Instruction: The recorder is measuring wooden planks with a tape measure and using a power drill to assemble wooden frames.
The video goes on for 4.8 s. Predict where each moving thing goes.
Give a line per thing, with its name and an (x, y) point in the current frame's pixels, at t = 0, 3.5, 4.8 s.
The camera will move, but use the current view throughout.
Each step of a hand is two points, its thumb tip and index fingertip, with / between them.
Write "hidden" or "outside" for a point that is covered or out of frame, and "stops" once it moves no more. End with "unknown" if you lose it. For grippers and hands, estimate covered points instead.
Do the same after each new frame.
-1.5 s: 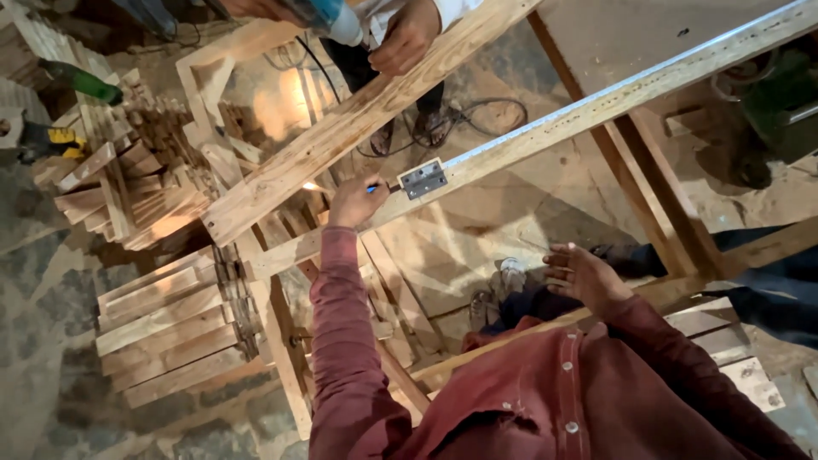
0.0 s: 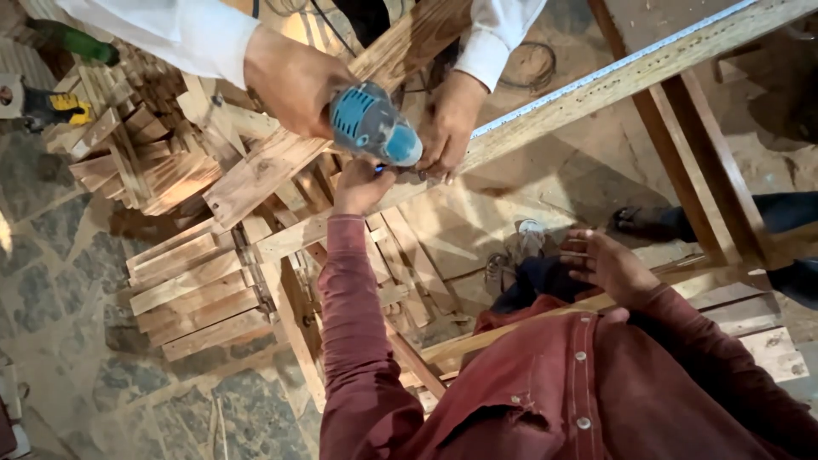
blue tape measure: (380, 167) hidden (372, 122)
right hand: (592, 233)/(569, 235) (541, 264)/(539, 238) (541, 274)/(541, 248)

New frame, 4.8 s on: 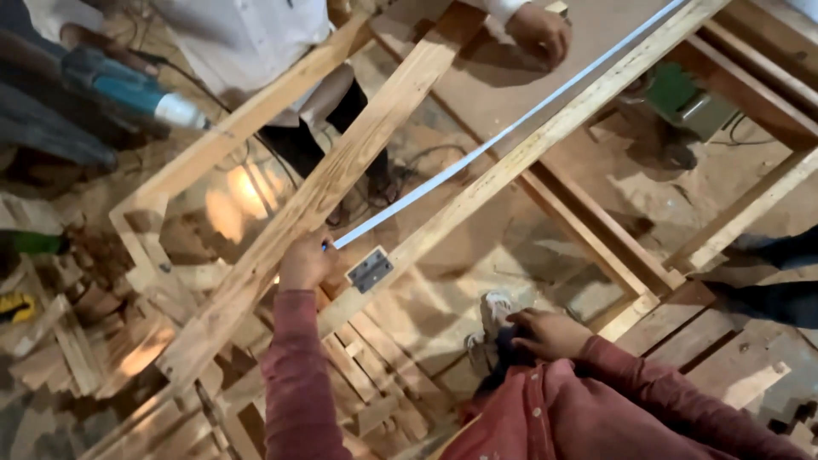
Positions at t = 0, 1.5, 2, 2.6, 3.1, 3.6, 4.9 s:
blue tape measure: (325, 247) (424, 251) (498, 261) (601, 226) (664, 224) outside hidden
left hand: (333, 245)/(330, 243) (433, 251)/(430, 253) (514, 261)/(509, 263) (614, 225)/(602, 222) (690, 234)/(663, 196) (655, 200)/(654, 197) (376, 211)/(346, 204)
right hand: (517, 343)/(509, 318) (504, 333)/(492, 316) (586, 224)/(563, 209) (622, 217)/(577, 218) (689, 212)/(643, 190) outside outside

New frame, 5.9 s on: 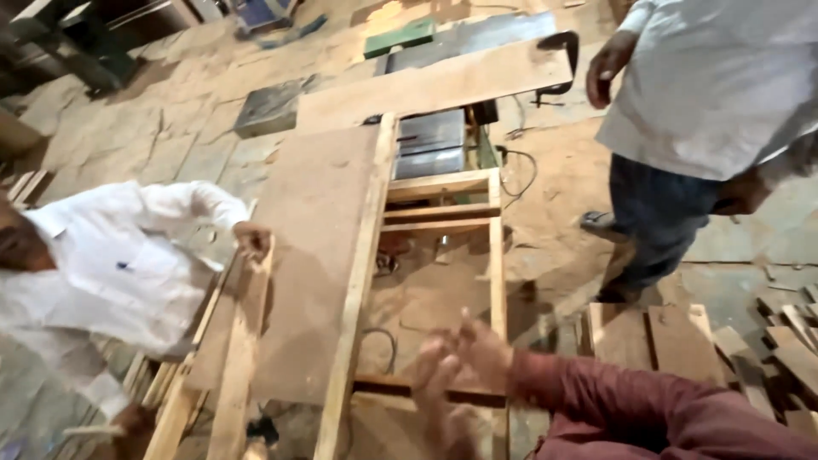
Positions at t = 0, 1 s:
left hand: (431, 401)/(440, 363) (498, 344)/(498, 332)
right hand: (466, 310)/(433, 330) (483, 374)/(458, 365)

